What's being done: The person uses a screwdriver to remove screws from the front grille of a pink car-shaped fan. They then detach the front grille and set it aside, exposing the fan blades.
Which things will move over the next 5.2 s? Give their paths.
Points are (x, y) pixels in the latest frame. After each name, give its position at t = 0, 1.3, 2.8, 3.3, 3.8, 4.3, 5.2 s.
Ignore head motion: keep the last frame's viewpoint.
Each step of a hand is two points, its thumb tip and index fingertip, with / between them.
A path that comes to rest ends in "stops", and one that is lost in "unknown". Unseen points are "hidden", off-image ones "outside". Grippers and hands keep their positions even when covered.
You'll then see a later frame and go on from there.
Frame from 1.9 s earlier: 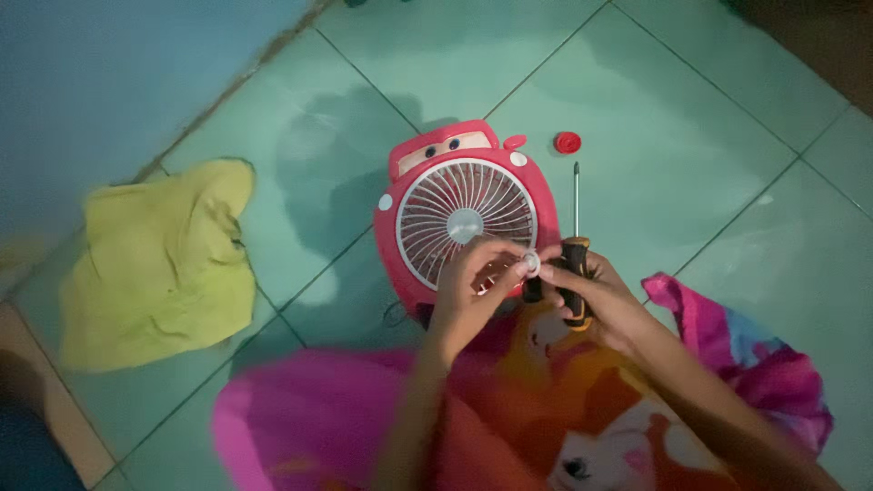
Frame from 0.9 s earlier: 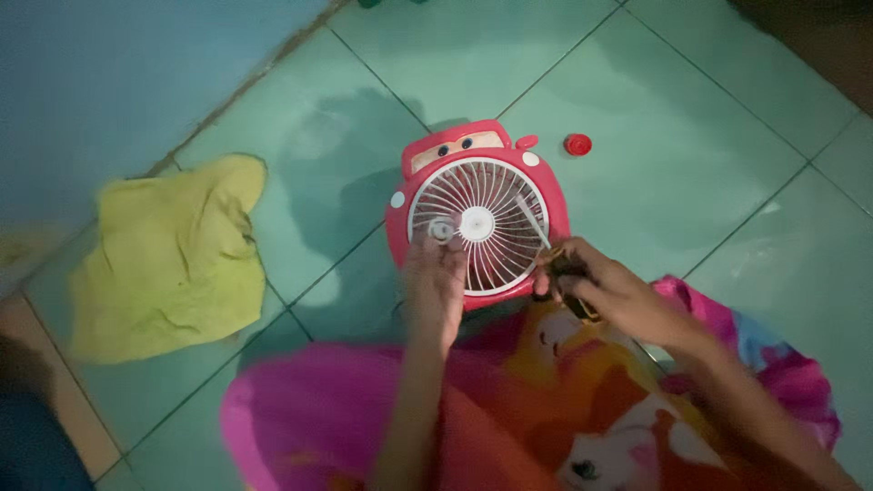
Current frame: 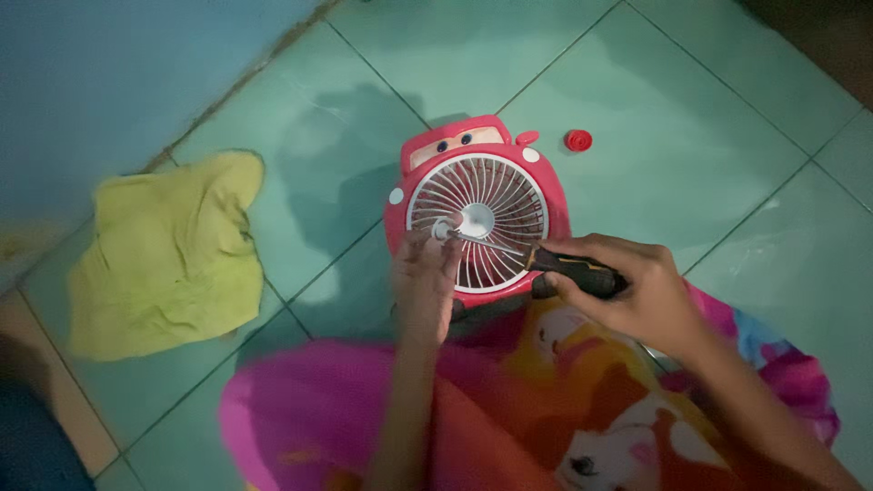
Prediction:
black and yellow screwdriver: (546, 261) (541, 269) (580, 267) (600, 265) (597, 268) (584, 274) (587, 283)
small white plastic cap: (442, 229) (474, 237) (526, 226) (533, 221) (501, 232) (499, 241) (496, 257)
left hand: (425, 244)/(431, 231) (470, 259)/(460, 236) (520, 243)/(516, 225) (522, 231)/(521, 222) (486, 219)/(497, 210) (519, 244)/(529, 233) (541, 252)/(541, 242)
right hand: (552, 285)/(546, 244) (541, 292)/(538, 277) (578, 281)/(570, 250) (591, 279)/(586, 264) (588, 284)/(584, 271) (576, 286)/(570, 271) (579, 287)/(566, 294)

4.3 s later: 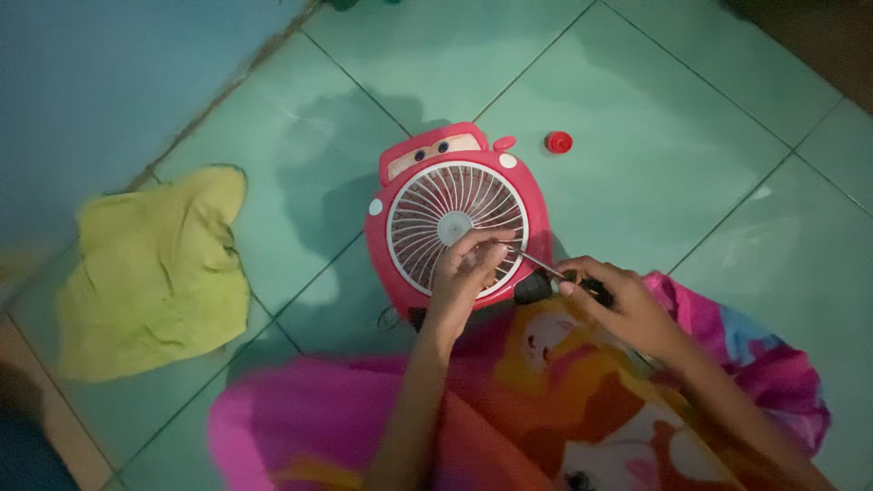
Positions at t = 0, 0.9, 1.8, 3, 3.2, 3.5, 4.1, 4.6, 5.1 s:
black and yellow screwdriver: (566, 277) (571, 284) (609, 232) (616, 217) stops
small white plastic cap: (485, 245) (481, 265) hidden (489, 263) (515, 236) (625, 177) (592, 215) (615, 180) hidden
left hand: (503, 248)/(512, 236) (524, 255)/(525, 245) (485, 253)/(489, 249) (511, 266)/(526, 246) (499, 252)/(509, 227) (478, 231)/(487, 224) (481, 234)/(488, 230) (477, 240)/(480, 232) (477, 218)/(478, 211)
right hand: (562, 288)/(557, 272) (567, 287)/(554, 295) (609, 218)/(612, 200) (513, 285)/(502, 246) (531, 255)/(537, 224) (622, 191)/(641, 175) (599, 226)/(604, 217) (618, 189)/(626, 178) (614, 171)/(623, 163)

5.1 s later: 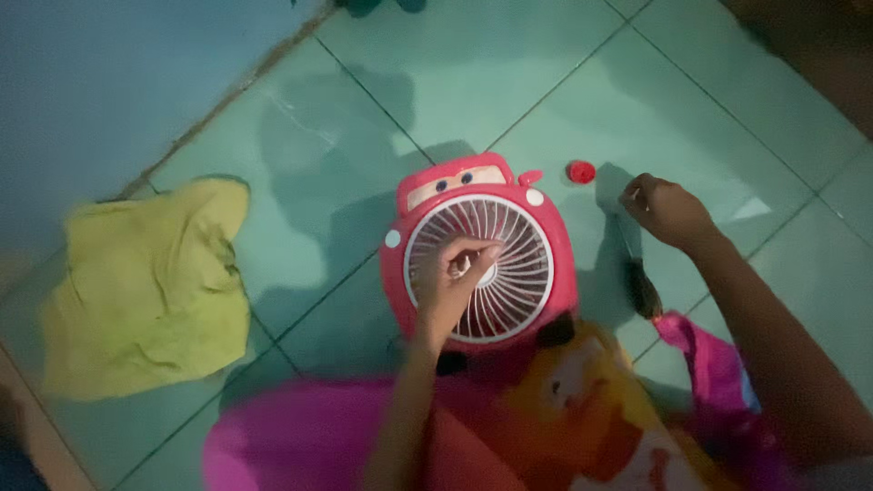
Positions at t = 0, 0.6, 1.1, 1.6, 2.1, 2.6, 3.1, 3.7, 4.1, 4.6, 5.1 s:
left hand: (495, 253)/(495, 245) (496, 229)/(497, 222) (498, 233)/(494, 222) (528, 242)/(519, 234) (542, 266)/(547, 253) (535, 288)/(534, 277) (548, 295)/(543, 281) (554, 281)/(551, 269) (555, 279)/(544, 267) (503, 237)/(510, 219) (518, 253)/(516, 241)
right hand: (625, 201)/(634, 193) (607, 194)/(618, 177) (602, 185)/(608, 171) (609, 168)/(608, 161) (571, 257)/(558, 242) (568, 278)/(552, 271) (561, 291)/(553, 296) (570, 270)/(559, 283) (583, 256)/(569, 253) (606, 178)/(605, 173) (586, 178)/(591, 172)

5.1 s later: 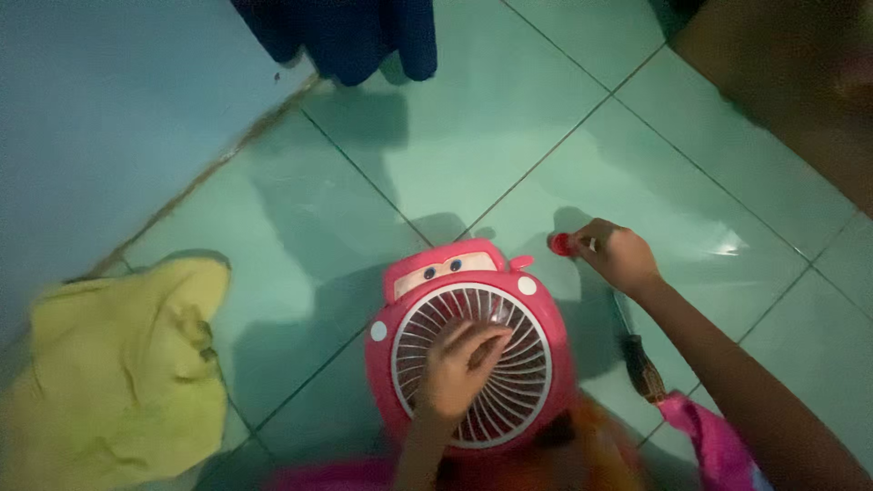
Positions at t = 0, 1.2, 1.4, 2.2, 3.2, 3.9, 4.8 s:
left hand: (505, 343)/(502, 329) (392, 382)/(416, 399) (406, 380)/(417, 403) (502, 373)/(415, 305) (507, 368)/(418, 303) stops
right hand: (573, 248)/(578, 241) (564, 296)/(577, 312) (545, 330)/(530, 311) (472, 342)/(454, 324) (480, 340)/(454, 317) (472, 342)/(442, 317) (553, 317)/(561, 344)

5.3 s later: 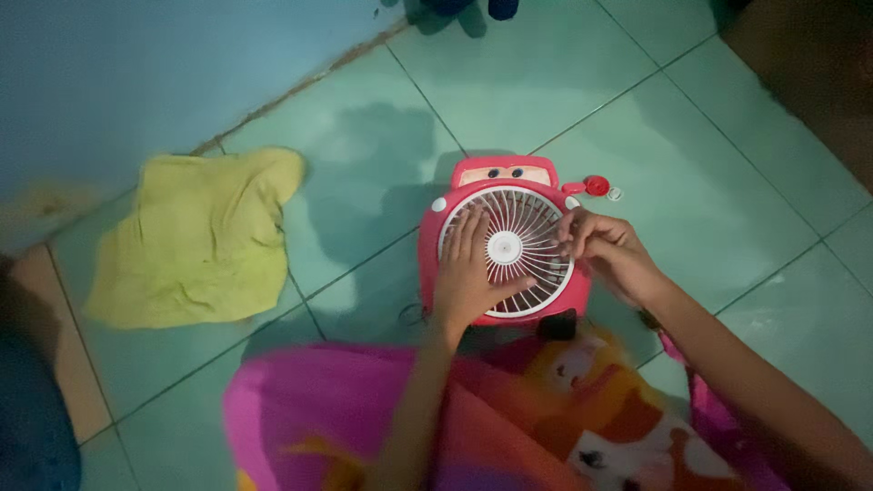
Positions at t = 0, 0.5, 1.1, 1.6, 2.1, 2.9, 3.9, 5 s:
left hand: (533, 285)/(481, 210) (535, 285)/(482, 212) (525, 278)/(466, 217) (523, 274)/(469, 217) (517, 274)/(474, 222) (518, 276)/(474, 223) (519, 274)/(474, 221) (514, 275)/(498, 231)
right hand: (579, 250)/(580, 254) (564, 250)/(567, 255) (506, 231)/(507, 243) (508, 245)/(515, 222) (512, 261)/(500, 239) (515, 264)/(503, 237) (511, 260)/(497, 225) (556, 210)/(551, 237)

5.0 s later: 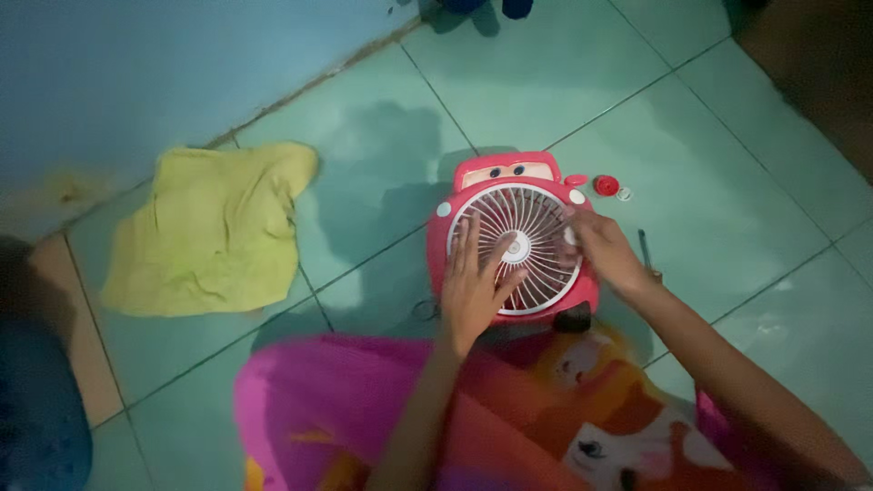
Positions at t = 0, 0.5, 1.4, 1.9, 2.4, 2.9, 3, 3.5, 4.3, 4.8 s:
white plastic ring nut: (569, 236) (629, 221) (586, 227) (587, 241) (575, 251) (600, 248) (604, 249) (602, 231) (643, 214) (632, 214)
left hand: (524, 273)/(509, 229) (493, 265)/(503, 237) (566, 276)/(565, 255) (587, 273)/(593, 234) (570, 262)/(572, 241) (593, 248)/(600, 246) (597, 247)/(599, 249) (596, 226)/(593, 236) (518, 213)/(503, 222) (504, 224)/(492, 233)
right hand: (568, 210)/(562, 237) (638, 205)/(633, 230) (599, 234)/(578, 237) (592, 246)/(567, 254) (596, 258)/(587, 253) (617, 256)/(610, 256) (619, 254)/(611, 254) (617, 236)/(606, 236) (655, 217)/(666, 222) (644, 215)/(657, 216)

